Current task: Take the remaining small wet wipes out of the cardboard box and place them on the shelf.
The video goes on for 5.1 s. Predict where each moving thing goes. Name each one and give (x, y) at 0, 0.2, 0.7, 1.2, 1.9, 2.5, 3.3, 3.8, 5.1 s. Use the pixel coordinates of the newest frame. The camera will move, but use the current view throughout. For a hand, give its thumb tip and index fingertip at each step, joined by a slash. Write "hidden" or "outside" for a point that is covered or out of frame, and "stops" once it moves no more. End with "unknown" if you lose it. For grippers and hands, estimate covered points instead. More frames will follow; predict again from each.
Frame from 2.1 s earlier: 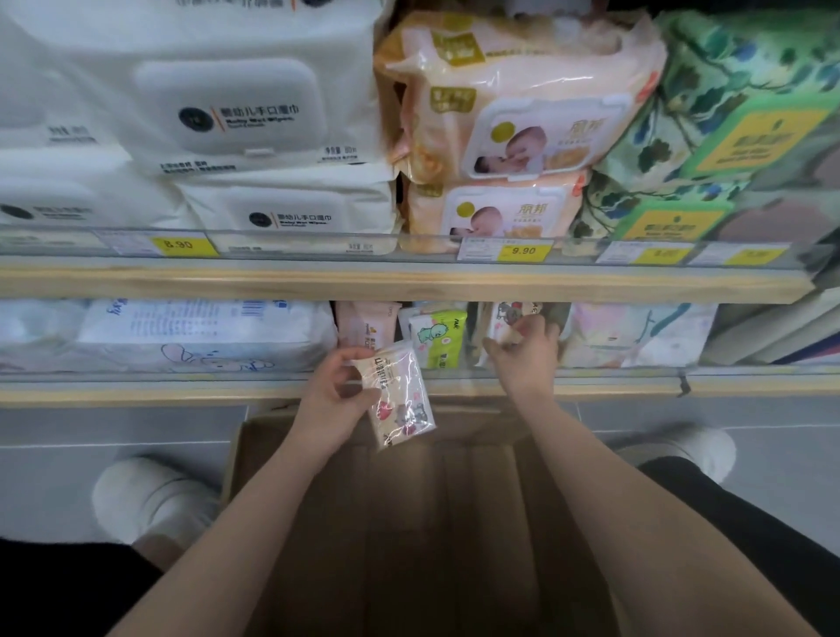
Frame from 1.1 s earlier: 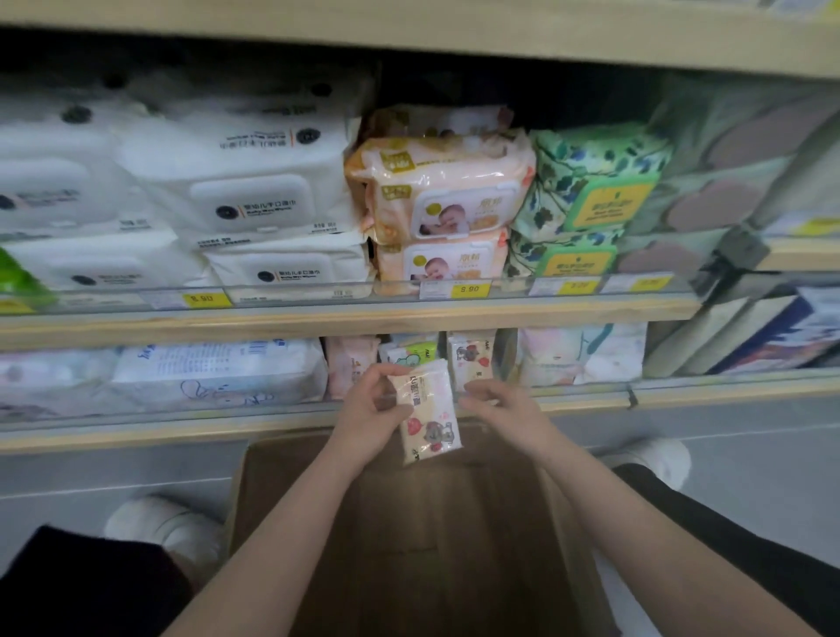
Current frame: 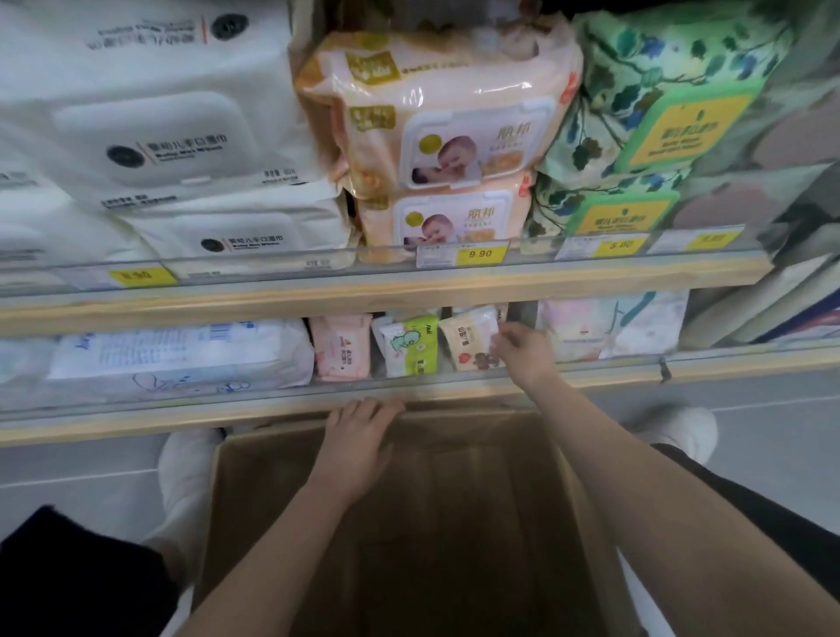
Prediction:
small beige wet wipes pack: (472, 340) (480, 340) (481, 340) (478, 330) (480, 319) (486, 325) (486, 332) stops
small green dinosaur wipes pack: (407, 345) (407, 345) (407, 345) (407, 345) (407, 345) (409, 346) (416, 328) (418, 329) (419, 339)
left hand: (391, 435)/(405, 398) (395, 433)/(406, 397) (454, 379)/(449, 349) (472, 354)/(456, 313) (463, 337)/(458, 304) (399, 373)/(391, 357) (405, 343)/(395, 306) (406, 332)/(388, 305) (339, 380)/(323, 343)
right hand: (498, 338)/(493, 335) (505, 341)/(500, 345) (507, 354)/(507, 347) (494, 340)/(500, 317) (502, 336)/(508, 296) (463, 349)/(476, 332) (422, 341)/(435, 299) (432, 325)/(435, 300) (360, 331)/(353, 331)

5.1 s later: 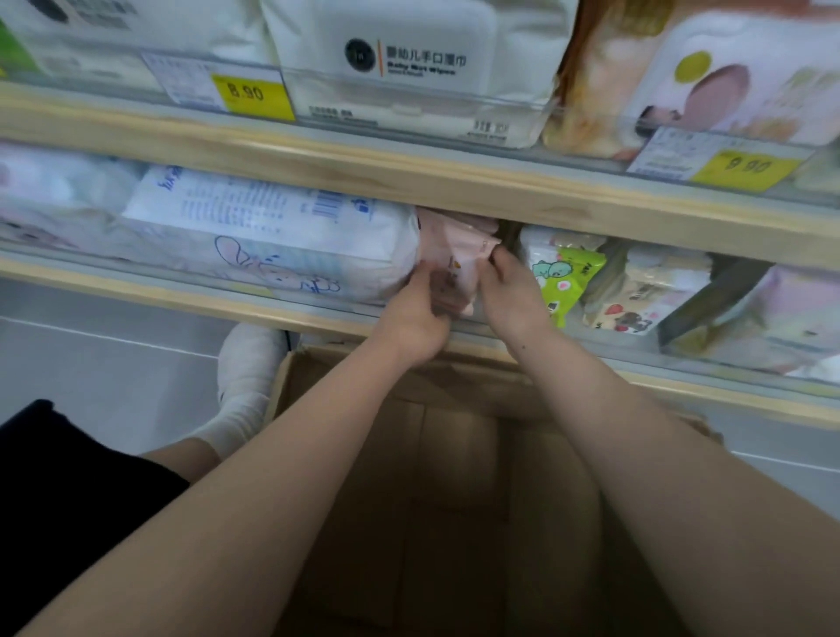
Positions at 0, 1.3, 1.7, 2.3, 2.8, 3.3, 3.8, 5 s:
right hand: (482, 258)/(469, 258) outside outside outside outside outside unknown

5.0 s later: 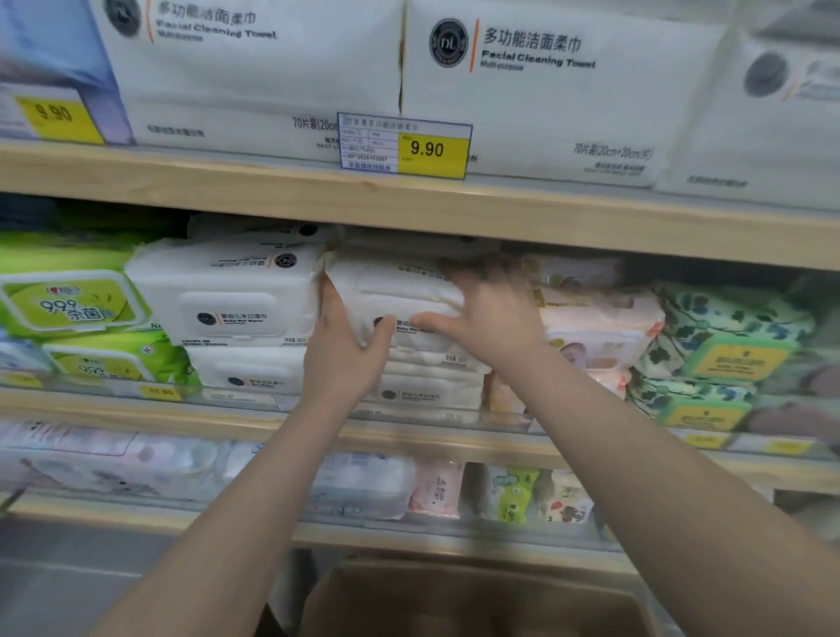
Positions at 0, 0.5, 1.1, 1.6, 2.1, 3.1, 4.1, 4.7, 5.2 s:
large orange baby wipes pack: (593, 331) (567, 327) (565, 327) (596, 339) stops
large white baby wipes pack: (407, 309) (411, 313) (412, 311) (428, 308) (428, 308) (417, 305) (450, 310) (450, 310) (434, 312)
large white baby wipes pack: (230, 294) (230, 294) (230, 294) (252, 295) (267, 288) (256, 293) (276, 279) (259, 286) (245, 291)
left hand: (389, 313)/(325, 266) (493, 355)/(460, 287) (466, 340)/(425, 274) (192, 343)/(101, 289) (233, 314)/(140, 257) (236, 302)/(195, 253) (91, 312)/(71, 242) (207, 383)/(120, 325) (263, 355)/(209, 288)
right hand: (413, 315)/(445, 268) (523, 329)/(537, 285) (518, 310)/(541, 264) (232, 310)/(243, 236) (246, 289)/(261, 251) (303, 317)/(339, 265) (93, 305)/(108, 232) (262, 370)/(239, 279) (349, 374)/(319, 295)

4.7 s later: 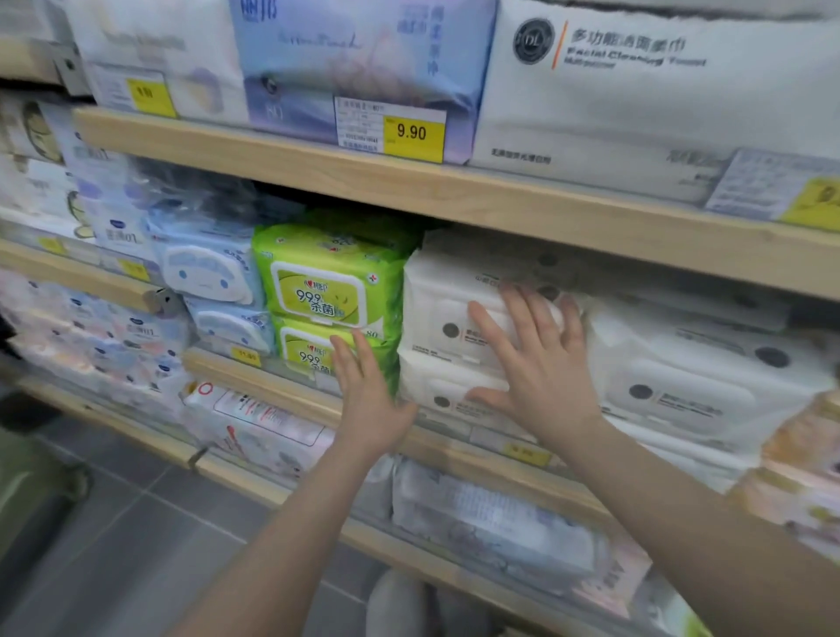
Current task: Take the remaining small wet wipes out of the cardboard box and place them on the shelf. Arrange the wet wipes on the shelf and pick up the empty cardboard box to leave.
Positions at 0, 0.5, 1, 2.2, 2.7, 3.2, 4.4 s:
large orange baby wipes pack: (811, 440) (811, 440) (807, 425) outside outside outside hidden
large white baby wipes pack: (702, 378) (678, 375) (650, 369) (683, 377) (683, 377) (683, 377) hidden
left hand: (414, 399)/(352, 327) (507, 390)/(469, 310) (733, 452)/(782, 345) outside outside outside/(468, 592) unknown
right hand: (476, 399)/(482, 303) (587, 429)/(588, 338) outside outside outside outside unknown

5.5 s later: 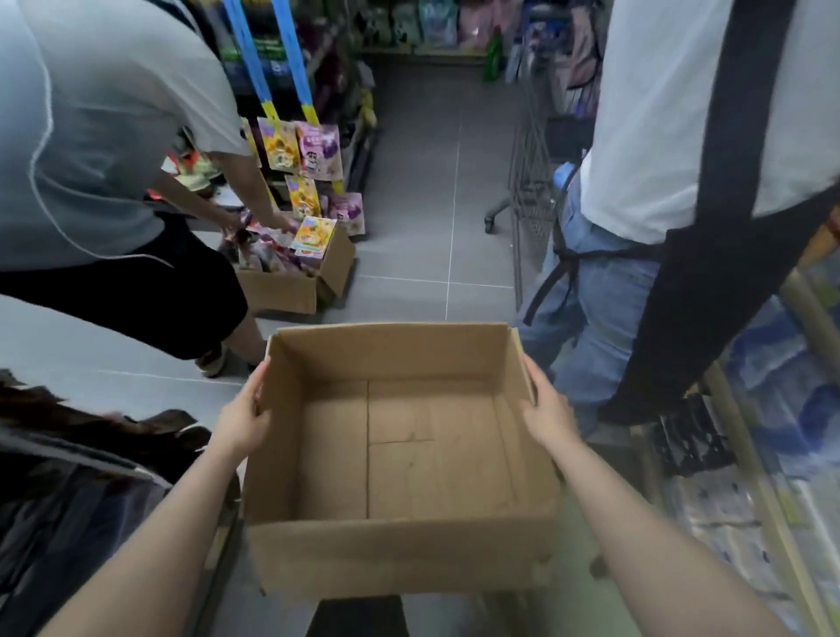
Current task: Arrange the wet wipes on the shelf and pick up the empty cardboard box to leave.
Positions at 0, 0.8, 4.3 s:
open brown cardboard box: (400, 453) (404, 166) (508, 56)
left hand: (266, 412)/(269, 356) (338, 148)/(347, 121) (483, 61)/(482, 54)
right hand: (528, 400)/(521, 351) (485, 172)/(491, 147) (531, 57)/(535, 59)

